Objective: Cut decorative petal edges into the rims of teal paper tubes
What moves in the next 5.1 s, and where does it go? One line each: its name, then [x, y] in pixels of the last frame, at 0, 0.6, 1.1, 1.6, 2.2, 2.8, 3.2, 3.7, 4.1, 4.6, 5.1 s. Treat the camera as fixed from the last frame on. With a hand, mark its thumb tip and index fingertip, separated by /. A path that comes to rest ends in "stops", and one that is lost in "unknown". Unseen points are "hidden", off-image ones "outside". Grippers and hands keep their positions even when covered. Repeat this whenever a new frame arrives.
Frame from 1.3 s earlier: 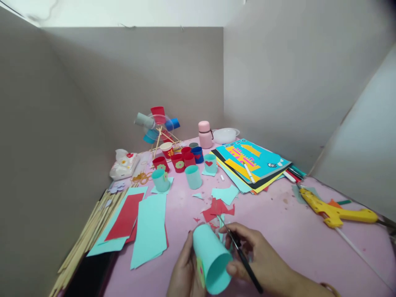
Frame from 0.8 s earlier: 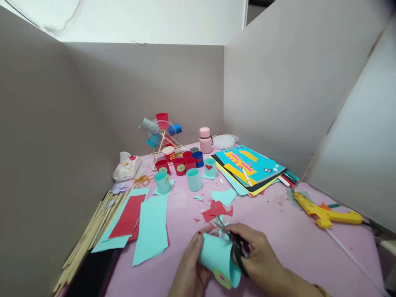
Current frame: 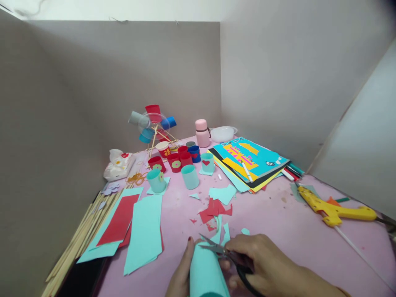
black-handled scissors: [228, 255] [233, 258] [235, 252] [233, 258] [235, 255] [234, 258] [234, 258] [232, 255] [235, 247] [240, 246] [238, 243]
teal paper tube with flower sticker: [207, 274] [212, 279] [209, 277] [209, 279] [210, 280] [210, 280] [211, 282] [206, 275] [207, 274] [204, 263] [203, 266]
left hand: [198, 234]/[220, 252] [205, 237]/[225, 255] [202, 234]/[221, 257] [198, 234]/[222, 256] [200, 230]/[223, 259] [203, 232]/[224, 262] [198, 236]/[225, 267] [197, 235]/[222, 253] [197, 235]/[217, 246] [196, 236]/[205, 233] [199, 242]/[205, 233]
right hand: [234, 283]/[236, 274] [240, 282]/[243, 278] [232, 275]/[231, 273] [235, 284]/[237, 274] [235, 286]/[236, 276] [233, 280]/[236, 279] [236, 291]/[240, 280] [233, 278]/[231, 270] [230, 269]/[229, 265] [226, 262]/[225, 248] [226, 256]/[223, 242]

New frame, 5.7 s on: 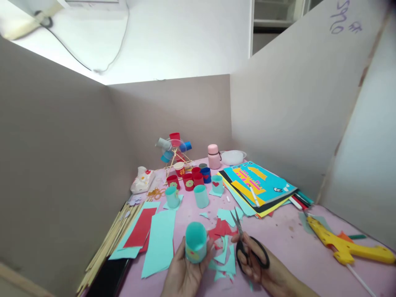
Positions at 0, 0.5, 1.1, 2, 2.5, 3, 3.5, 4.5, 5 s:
black-handled scissors: [244, 239] [251, 233] [256, 228] [255, 228] [254, 229] [254, 227] [256, 223] stops
teal paper tube with flower sticker: [196, 243] [186, 215] [199, 215] [204, 213] [182, 200] [188, 212] [193, 217] [193, 217] [188, 212]
left hand: [194, 241]/[198, 234] [183, 209]/[186, 208] [187, 211]/[187, 211] [208, 219]/[209, 210] [178, 206]/[175, 202] [187, 205]/[182, 201] [207, 191]/[204, 187] [205, 190]/[203, 185] [186, 210]/[184, 209]
right hand: [242, 233]/[234, 244] [249, 225]/[239, 234] [254, 221]/[244, 230] [252, 221]/[242, 230] [251, 224]/[242, 232] [251, 221]/[242, 230] [254, 216]/[244, 225] stops

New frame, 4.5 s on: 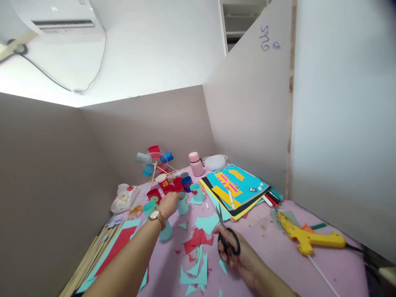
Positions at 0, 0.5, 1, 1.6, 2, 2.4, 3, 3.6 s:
black-handled scissors: [224, 230] [223, 232] [224, 232] [216, 257] [220, 257] [218, 246] [213, 247] [214, 254]
teal paper tube with flower sticker: [166, 232] [163, 228] [166, 218] [169, 208] stops
teal paper tube with square paper base: [150, 210] [150, 210] [150, 210] [150, 210] [150, 210] [148, 214] [173, 249] [186, 281]
left hand: [183, 202]/[182, 197] [161, 227]/[159, 225] unknown
right hand: [219, 224]/[215, 233] [218, 226]/[214, 235] [219, 225]/[215, 235] [222, 249]/[207, 269] [227, 255]/[211, 270] [222, 239]/[211, 248] [204, 254]/[205, 244] [202, 261]/[207, 252]

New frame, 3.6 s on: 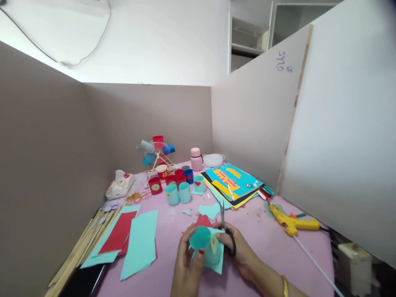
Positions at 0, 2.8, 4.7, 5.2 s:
black-handled scissors: [224, 229] [216, 242] stops
teal paper tube with square paper base: [205, 246] hidden [185, 240] [182, 243]
right hand: [214, 234]/[215, 229] [219, 258]/[215, 254] [209, 258]/[211, 262] [213, 251]/[202, 256]

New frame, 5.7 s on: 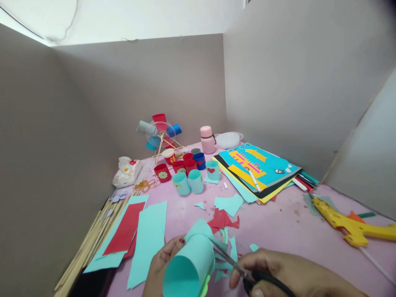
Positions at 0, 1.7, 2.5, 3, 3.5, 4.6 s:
teal paper tube with square paper base: [190, 267] [190, 266] [194, 272] [194, 274] [196, 268] [206, 271]
left hand: [186, 238]/[190, 237] [189, 238]/[191, 240] [192, 241]/[193, 241] [189, 238]/[192, 237] [189, 242]/[187, 261] [200, 247]/[195, 266]
right hand: outside/[235, 296] [238, 296]/[230, 291] outside/[218, 295] outside outside/[225, 292] [246, 296]/outside

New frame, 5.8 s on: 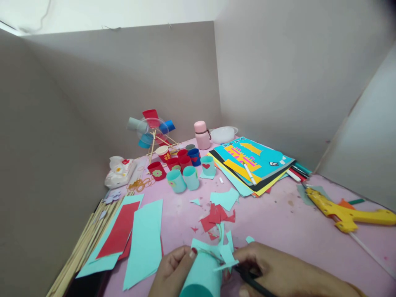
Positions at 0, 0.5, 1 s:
teal paper tube with square paper base: [202, 277] [203, 277] [211, 281]
left hand: [200, 248]/[191, 270] [198, 248]/[190, 271] [209, 257]/[200, 279]

